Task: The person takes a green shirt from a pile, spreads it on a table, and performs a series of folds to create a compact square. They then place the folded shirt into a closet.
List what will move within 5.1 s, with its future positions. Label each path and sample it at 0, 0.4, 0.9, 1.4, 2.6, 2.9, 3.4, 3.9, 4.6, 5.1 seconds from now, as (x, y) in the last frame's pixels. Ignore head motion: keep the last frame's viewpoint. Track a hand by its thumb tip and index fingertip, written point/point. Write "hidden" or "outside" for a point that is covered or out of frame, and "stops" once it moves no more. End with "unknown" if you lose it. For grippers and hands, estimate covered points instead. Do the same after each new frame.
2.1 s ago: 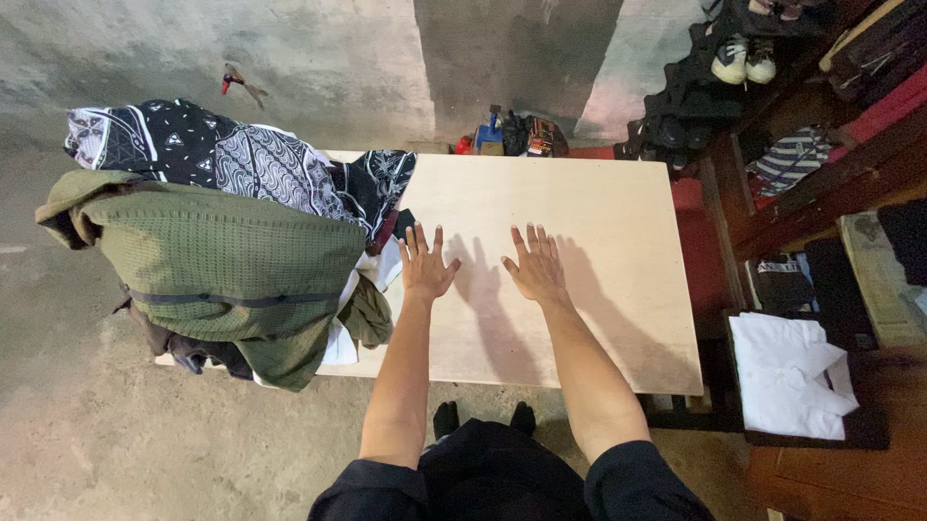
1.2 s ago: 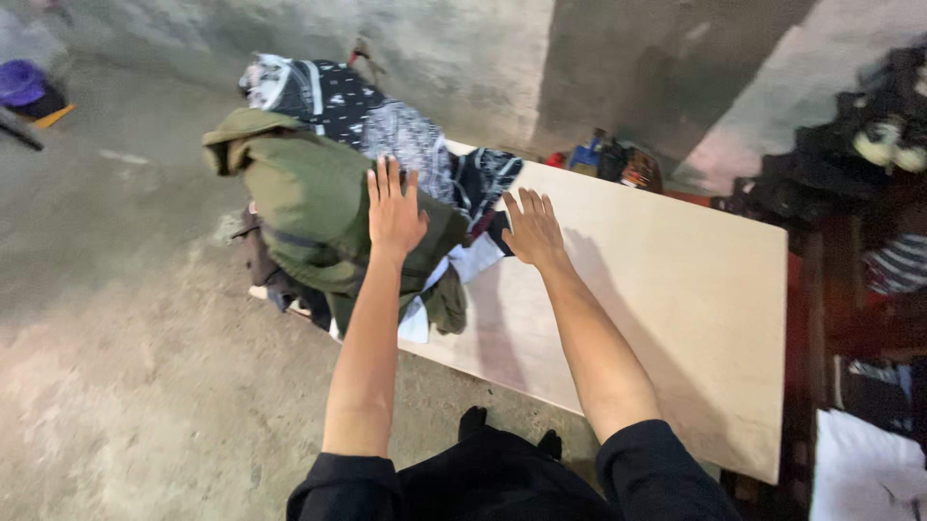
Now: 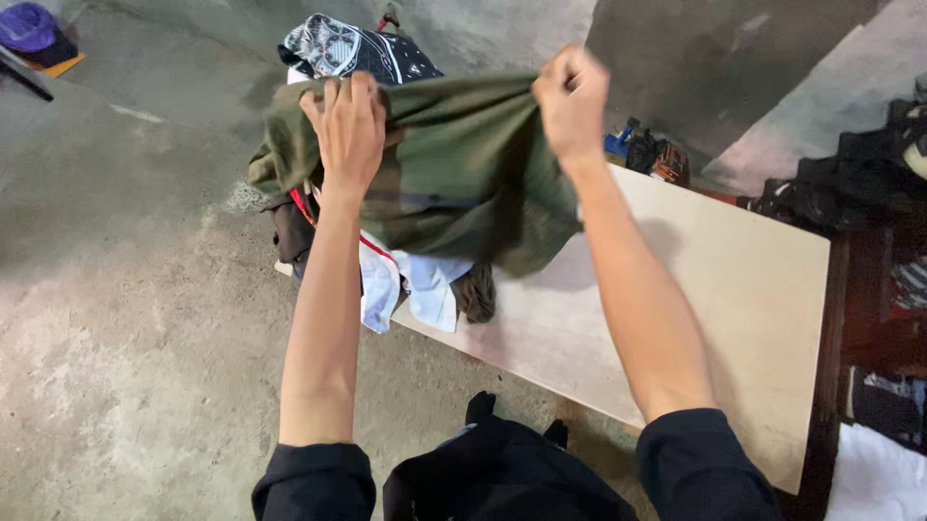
olive green shirt: (442, 166) (530, 159) (762, 248) (702, 254) (686, 275) (705, 278) (707, 273) (694, 288) (652, 281) (700, 262)
left hand: (376, 95)/(370, 81) (518, 144)/(512, 122) (624, 191)/(631, 183) (619, 193)/(624, 183) (609, 252)/(608, 224) (632, 228)/(638, 199) (660, 210)/(648, 210) (626, 249)/(620, 231) (598, 294)/(605, 276) (640, 211)/(633, 192)
right hand: (542, 74)/(562, 87) (774, 101)/(788, 120) outside (815, 288)/(832, 282) (788, 339)/(801, 305) (823, 318)/(838, 306) (804, 324)/(822, 321) (869, 348)/(865, 331) (727, 335)/(752, 322) (804, 276)/(804, 250)

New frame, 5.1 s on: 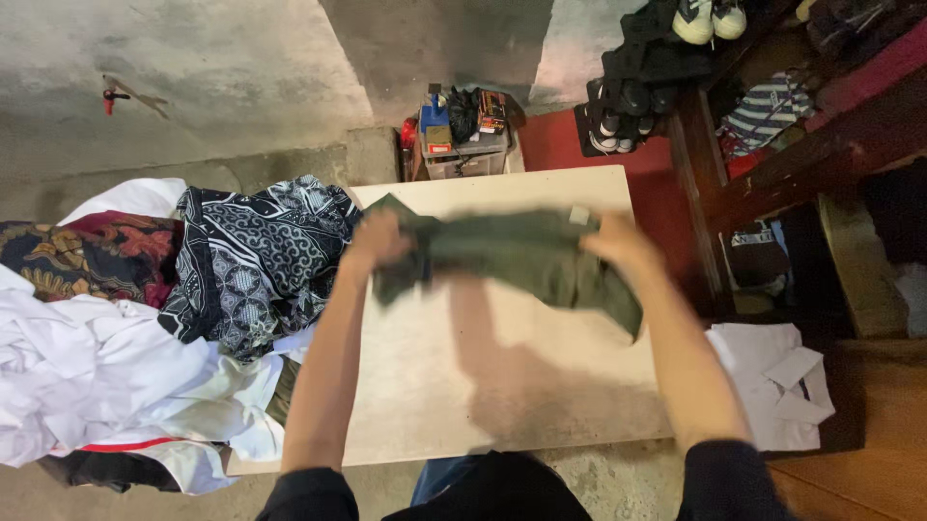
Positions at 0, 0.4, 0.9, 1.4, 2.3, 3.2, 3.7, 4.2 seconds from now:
olive green shirt: (504, 253) (511, 126) (526, 255) (481, 282) (490, 298) (470, 257) (458, 265) (458, 265)
left hand: (409, 242)/(396, 223) (313, 99)/(308, 91) (314, 243)/(314, 232) (350, 404)/(346, 384) (548, 373)/(528, 333) (437, 268)/(431, 269) (519, 249)/(513, 232) (533, 243)/(528, 234)
right hand: (582, 242)/(576, 209) (756, 119)/(745, 68) (756, 233)/(744, 201) (598, 375)/(578, 363) (591, 347)/(588, 338) (593, 261)/(610, 240) (590, 233)/(590, 223) (579, 221)/(577, 207)

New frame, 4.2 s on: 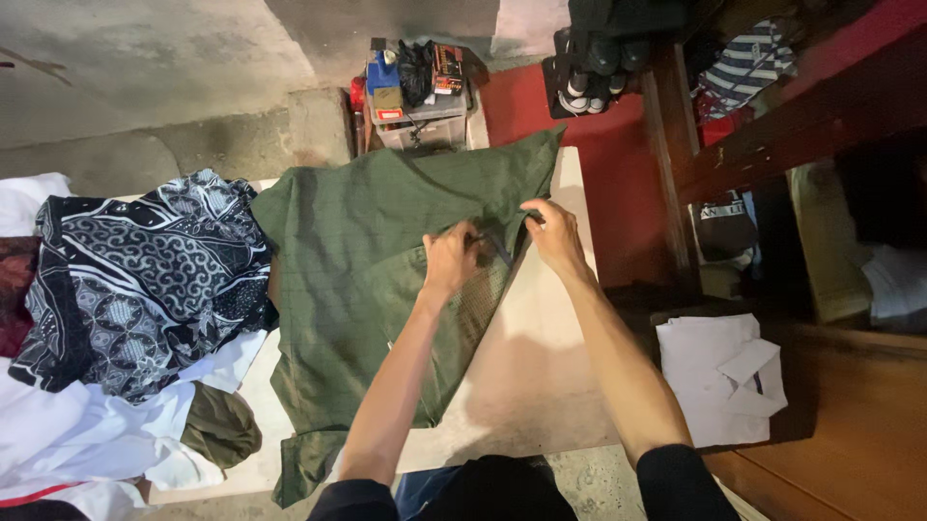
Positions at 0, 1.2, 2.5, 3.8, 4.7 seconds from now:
olive green shirt: (394, 275) (397, 268) (427, 293) (447, 295) (429, 307)
left hand: (479, 244)/(474, 234) (418, 274)/(410, 256) (547, 371)/(533, 360) (570, 331)/(575, 323) (570, 279)/(571, 261)
right hand: (527, 220)/(524, 203) (528, 237)/(522, 230) (602, 269)/(585, 253) (608, 294)/(612, 281) (577, 171)/(590, 168)

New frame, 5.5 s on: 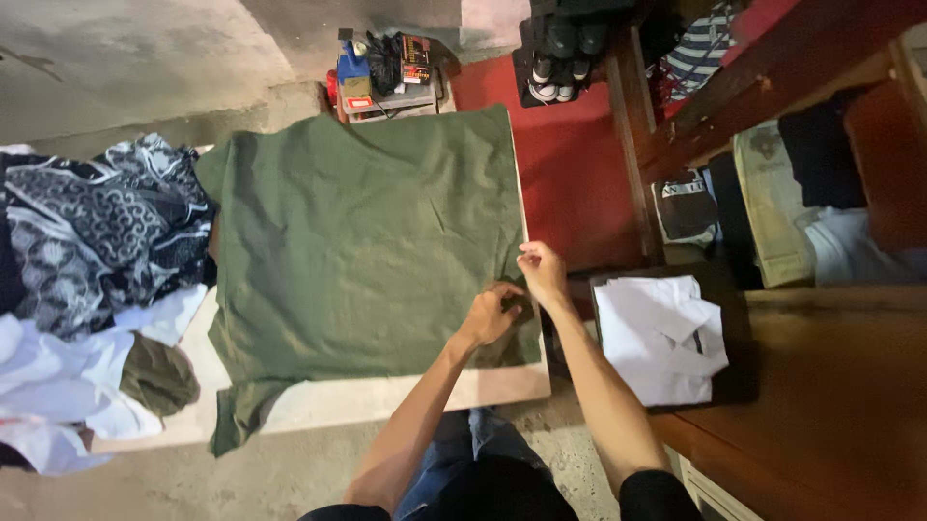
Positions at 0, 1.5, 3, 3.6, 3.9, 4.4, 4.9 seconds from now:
olive green shirt: (369, 253) (347, 264) (378, 244) (341, 250) (331, 246) (351, 245) (362, 250)
left hand: (518, 307)/(520, 289) (319, 409)/(314, 396) (222, 284)/(236, 291) (166, 288)/(157, 262) (190, 290)/(196, 268) (177, 293)/(152, 261) (199, 286)/(220, 302)
right hand: (520, 257)/(522, 248) (392, 353)/(391, 331) (261, 249)/(263, 240) (253, 259)/(250, 252) (186, 251)/(196, 224) (219, 184)/(230, 170) (202, 218)/(208, 203)

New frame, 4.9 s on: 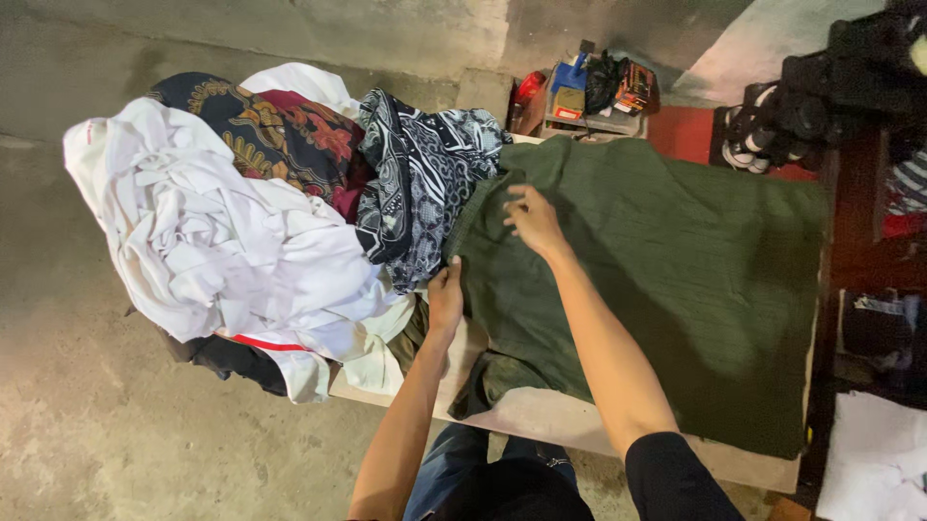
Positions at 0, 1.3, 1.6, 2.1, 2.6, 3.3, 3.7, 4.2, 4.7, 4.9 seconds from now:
olive green shirt: (637, 289) (632, 291) (632, 291) (632, 287) (645, 273) (651, 260) (658, 253) (651, 269) (651, 309) (651, 309)
left hand: (458, 262)/(462, 281) (492, 263)/(477, 265) (519, 182)/(508, 180) (519, 146)/(491, 149) (533, 139)/(531, 118) (534, 120)/(544, 90) (539, 127)/(547, 86) (510, 150)/(500, 117) (499, 226)/(490, 201) (482, 264)/(475, 251)
right hand: (510, 206)/(510, 190) (545, 269)/(544, 257) (614, 218)/(613, 208) (622, 154)/(636, 133) (615, 141)/(607, 136) (642, 127)/(633, 119) (615, 146)/(612, 123) (614, 158)/(617, 144) (612, 239)/(612, 227) (605, 287)/(606, 273)

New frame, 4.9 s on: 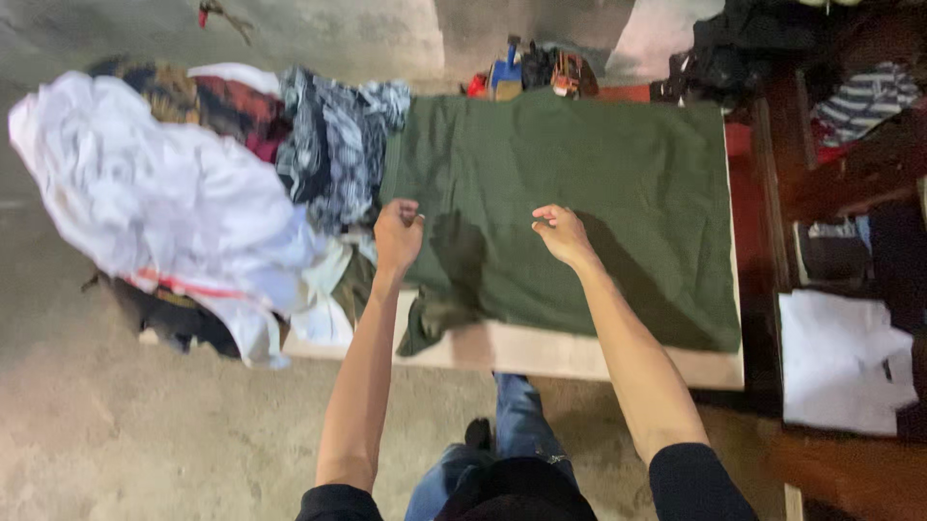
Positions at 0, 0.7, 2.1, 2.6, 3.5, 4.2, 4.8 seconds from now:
olive green shirt: (558, 220) (550, 238) (554, 236) (559, 230) (586, 242) (616, 242) (591, 191)
left hand: (418, 217)/(412, 207) (470, 377)/(465, 363) (417, 338)/(417, 339) (401, 321)/(401, 321) (489, 332)/(483, 320) (471, 317)/(468, 311) (484, 213)/(483, 209)
right hand: (536, 227)/(537, 216) (488, 325)/(476, 321) (509, 318)/(504, 317) (560, 303)/(585, 313) (708, 346)/(745, 350) (727, 319)/(727, 311) (717, 253)/(726, 240)

